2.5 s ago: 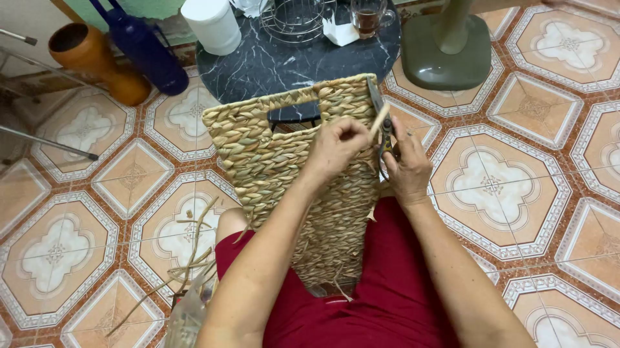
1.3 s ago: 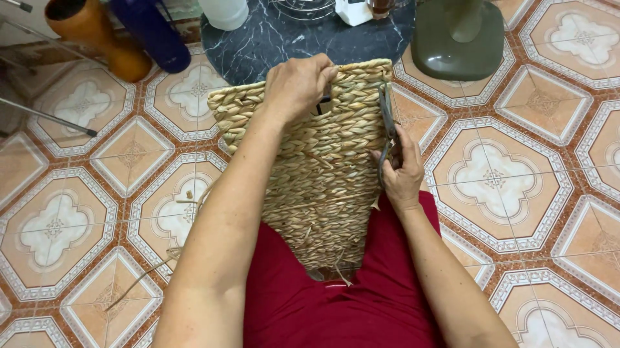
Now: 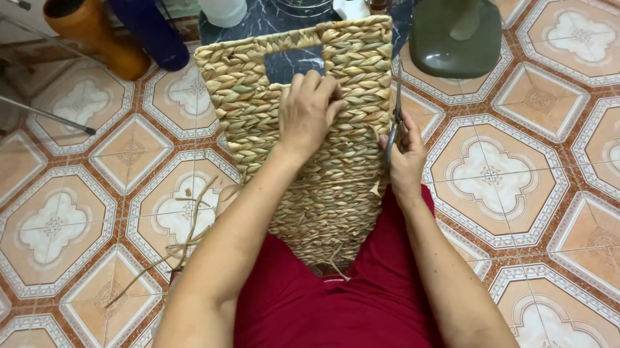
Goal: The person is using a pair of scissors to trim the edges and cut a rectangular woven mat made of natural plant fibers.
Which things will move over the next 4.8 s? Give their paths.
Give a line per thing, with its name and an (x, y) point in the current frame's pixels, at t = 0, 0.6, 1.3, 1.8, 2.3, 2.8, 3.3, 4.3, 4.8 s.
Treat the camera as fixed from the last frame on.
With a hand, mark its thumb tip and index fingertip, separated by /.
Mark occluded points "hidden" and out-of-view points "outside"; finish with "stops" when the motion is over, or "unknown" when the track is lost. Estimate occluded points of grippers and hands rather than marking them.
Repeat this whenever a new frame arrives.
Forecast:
woven plant-fiber mat: (310, 155) (308, 145) (306, 144) (308, 142) (310, 140) (311, 143) (310, 141) (308, 138) (308, 135)
metal scissors: (397, 116) (387, 133) (376, 142) (378, 140) (366, 143) (329, 137) (329, 137) (334, 133) (336, 127)
left hand: (343, 104)/(335, 93) (342, 111)/(336, 103) (351, 104)/(340, 103) (300, 126)/(295, 112) (298, 109)/(293, 108) (298, 110)/(292, 106) (281, 128)/(276, 128) (272, 84)/(263, 79) (215, 109)/(233, 105)
right hand: (382, 135)/(399, 109) (384, 156)/(395, 125) (383, 167)/(383, 135) (388, 164)/(386, 131) (377, 167)/(372, 134) (345, 163)/(334, 130) (345, 161)/(333, 128) (348, 156)/(339, 124) (349, 150)/(341, 118)

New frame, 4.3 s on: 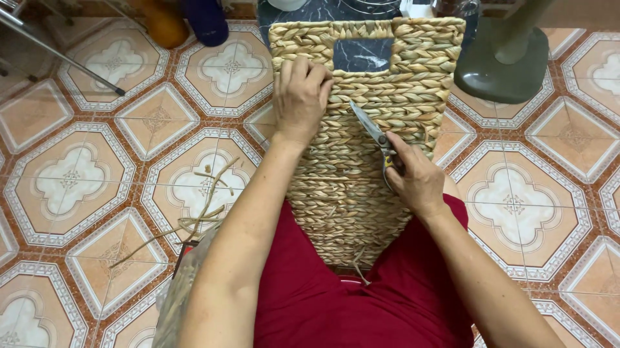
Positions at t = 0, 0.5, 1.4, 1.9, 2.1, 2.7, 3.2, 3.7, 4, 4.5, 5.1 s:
metal scissors: (382, 140) (385, 135) (366, 139) (350, 130) (351, 129) (359, 136) (360, 160) (338, 161) (321, 157) (320, 158) (356, 171)
left hand: (332, 81)/(326, 75) (271, 96)/(286, 95) (306, 111)/(298, 105) (309, 109)/(303, 107) (310, 107)/(303, 106) (278, 126)/(293, 126) (278, 148)/(280, 142) (278, 155)/(277, 152) (277, 157)/(270, 146) (278, 155)/(280, 150) (286, 144)/(297, 137)
right hand: (390, 165)/(390, 133) (393, 160)/(394, 127) (381, 165)/(373, 132) (370, 154)/(355, 122) (368, 156)/(355, 122) (373, 160)/(364, 128) (379, 182)/(366, 153) (360, 179)/(342, 153) (342, 174)/(320, 149) (342, 177)/(323, 150) (371, 194)/(362, 164)

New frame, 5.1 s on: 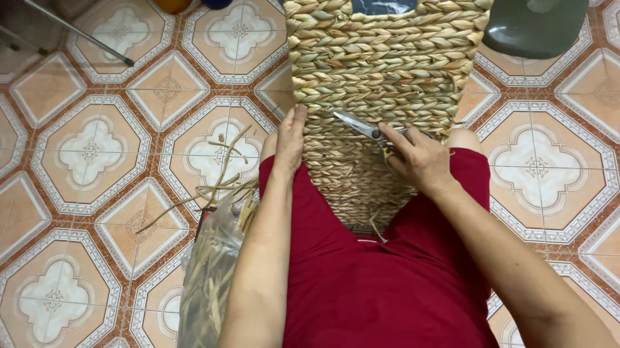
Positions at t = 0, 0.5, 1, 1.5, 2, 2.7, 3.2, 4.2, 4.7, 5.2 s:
metal scissors: (376, 133) (398, 125) (399, 122) (393, 124) (414, 133) (425, 113) (421, 110) (413, 134) (402, 133) (374, 133)
left hand: (301, 108)/(311, 101) (309, 102)/(299, 99) (352, 100)/(345, 95) (351, 86)/(344, 91) (371, 103)/(373, 95) (303, 79)/(311, 85) (300, 83)/(310, 86) (304, 89)/(309, 85) (307, 93)/(298, 79) (321, 112)/(308, 102)
right hand: (391, 157)/(383, 125) (412, 149)/(405, 116) (412, 148)/(407, 114) (406, 150)/(401, 115) (422, 159)/(424, 126) (441, 141)/(426, 105) (434, 137)/(423, 101) (415, 161)/(419, 124) (397, 159)/(409, 123) (389, 160)/(379, 126)

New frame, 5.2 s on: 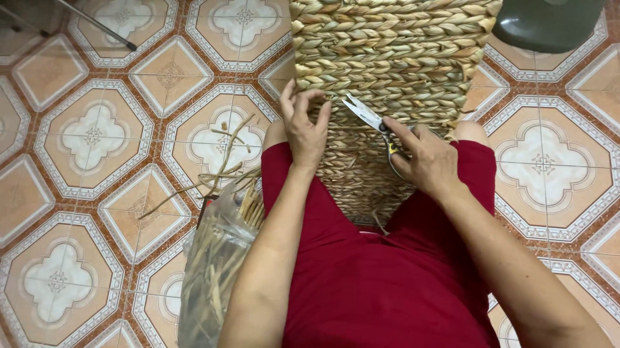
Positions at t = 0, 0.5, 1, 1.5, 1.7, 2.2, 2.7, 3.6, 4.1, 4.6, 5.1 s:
woven plant-fiber mat: (380, 95) (384, 96) (383, 94) (381, 98) (376, 98) (375, 100) (374, 95) (387, 89) (391, 92) (383, 91) (366, 94)
metal scissors: (382, 127) (377, 122) (365, 120) (413, 151) (443, 142) (443, 129) (438, 130) (474, 121) (469, 120) (460, 122) (455, 124)
left hand: (328, 102)/(314, 91) (324, 101)/(314, 81) (330, 104)/(319, 81) (330, 99)/(322, 84) (322, 89)/(300, 68) (304, 69)/(315, 66) (303, 70)/(307, 64) (459, 68)/(454, 66) (432, 30)/(432, 30) (331, 81)/(322, 61) (299, 80)/(286, 72)
right hand: (395, 155)/(388, 120) (392, 149)/(379, 114) (381, 134)/(372, 115) (412, 178)/(421, 138) (432, 171)/(453, 136) (442, 163)/(449, 124) (437, 161)/(445, 122) (464, 149)/(489, 115) (462, 148)/(482, 114) (461, 154)/(468, 118) (459, 156)/(461, 116)

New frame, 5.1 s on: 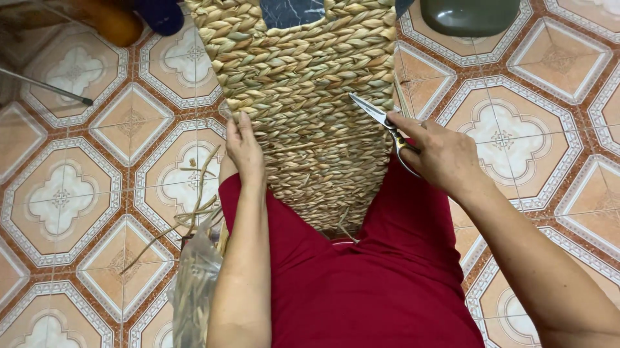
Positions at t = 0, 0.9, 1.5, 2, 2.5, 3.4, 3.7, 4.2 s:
woven plant-fiber mat: (310, 111) (315, 111) (316, 110) (317, 112) (322, 114) (321, 104) (320, 104) (316, 109)
metal scissors: (389, 123) (388, 131) (374, 134) (371, 132) (372, 134) (371, 144) stops
left hand: (242, 114)/(230, 108) (251, 116)/(234, 109) (332, 111)/(324, 108) (319, 90)/(314, 94) (289, 138)/(289, 132) (333, 119)/(327, 119) (334, 120)/(329, 119) (273, 113)/(267, 109)
right hand: (402, 152)/(392, 115) (395, 159)/(390, 124) (388, 158)/(379, 127) (383, 159)/(376, 126) (383, 157)/(375, 127) (383, 168)/(375, 138) (380, 167)/(370, 136) (379, 171)/(377, 138)

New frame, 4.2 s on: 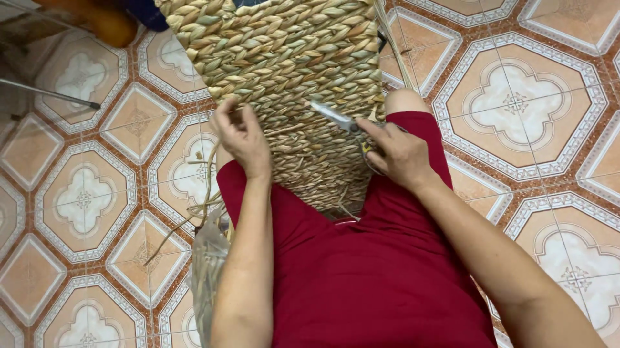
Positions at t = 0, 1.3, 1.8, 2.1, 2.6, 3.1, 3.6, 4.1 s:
woven plant-fiber mat: (295, 95) (312, 99) (305, 102) (314, 91) (296, 94) (296, 102) (296, 104) (303, 107)
metal scissors: (354, 127) (372, 66) (380, 74) (409, 66) (423, 114) (411, 108) (423, 110) (431, 113)
left hand: (251, 104)/(244, 100) (234, 99)/(246, 106) (243, 111)/(234, 106) (323, 113)/(306, 76) (356, 84)/(357, 71) (391, 63)/(380, 64) (359, 72)/(359, 63) (375, 84)/(365, 83)
right hand: (368, 154)/(361, 120) (380, 98)/(385, 60) (383, 103)/(390, 69) (399, 93)/(413, 59) (422, 149)/(441, 112) (415, 143)/(427, 103) (432, 140)/(435, 103) (447, 144)/(444, 106)

